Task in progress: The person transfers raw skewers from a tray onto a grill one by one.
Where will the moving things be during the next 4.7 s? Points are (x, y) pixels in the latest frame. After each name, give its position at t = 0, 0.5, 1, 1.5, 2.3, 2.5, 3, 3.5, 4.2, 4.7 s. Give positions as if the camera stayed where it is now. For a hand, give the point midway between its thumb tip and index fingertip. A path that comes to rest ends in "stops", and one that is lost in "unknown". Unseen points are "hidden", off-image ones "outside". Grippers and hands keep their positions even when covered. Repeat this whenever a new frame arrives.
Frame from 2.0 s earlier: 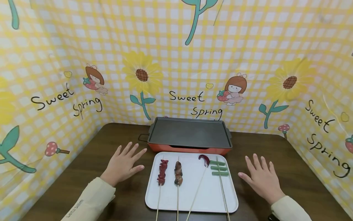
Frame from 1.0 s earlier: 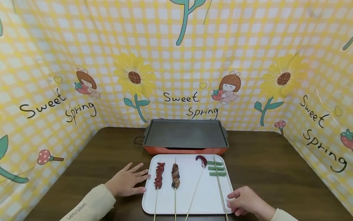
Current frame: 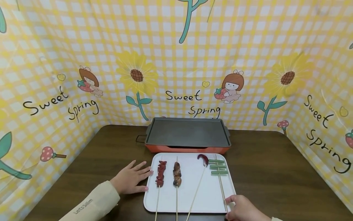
green bean skewer: (219, 173) (216, 168) (215, 164) (215, 152) (216, 131) (216, 127) (219, 127) (218, 124) (216, 126) (216, 130)
right hand: (218, 210) (221, 208) (224, 204) (219, 191) (213, 161) (212, 156) (213, 155) (214, 151) stops

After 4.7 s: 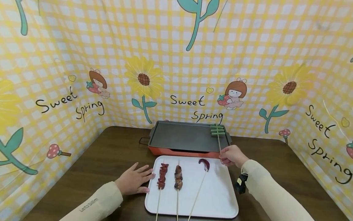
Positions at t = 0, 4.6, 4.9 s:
purple octopus tentacle skewer: (200, 187) (188, 177) (190, 171)
right hand: (213, 155) (199, 217) (198, 209)

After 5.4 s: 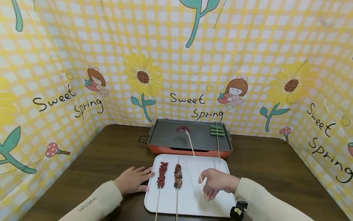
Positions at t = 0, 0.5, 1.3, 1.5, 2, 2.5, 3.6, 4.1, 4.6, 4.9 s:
purple octopus tentacle skewer: (193, 153) (199, 143) (206, 139) (206, 141) stops
right hand: (195, 187) (195, 172) (197, 162) (197, 164) (197, 166) (197, 166) (196, 198) (173, 206) (167, 204) (165, 208)

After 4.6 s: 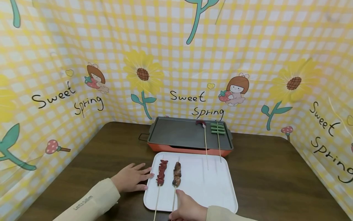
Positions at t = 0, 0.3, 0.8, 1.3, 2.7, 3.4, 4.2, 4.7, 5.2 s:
brown meat skewer: (176, 182) (176, 182) (173, 182) (177, 176) (182, 159) (188, 134) (190, 129) (188, 133) (188, 136)
right hand: (166, 203) (165, 206) (168, 210) (178, 204) (189, 183) (187, 155) (183, 146) (180, 149) (179, 151)

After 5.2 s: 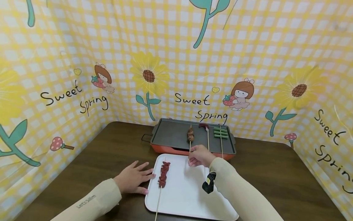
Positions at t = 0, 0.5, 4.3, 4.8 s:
red meat skewer: (162, 182) (162, 182) (162, 173) (170, 157)
right hand: (182, 153) (182, 153) (156, 205) (163, 188)

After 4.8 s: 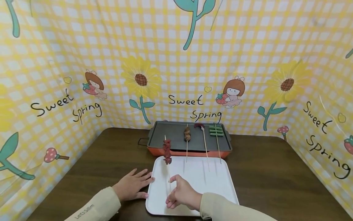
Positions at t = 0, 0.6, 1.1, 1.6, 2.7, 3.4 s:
red meat skewer: (168, 158) (173, 142) (175, 134) (175, 131) (174, 135) hidden
right hand: (162, 190) (165, 166) (166, 155) stops

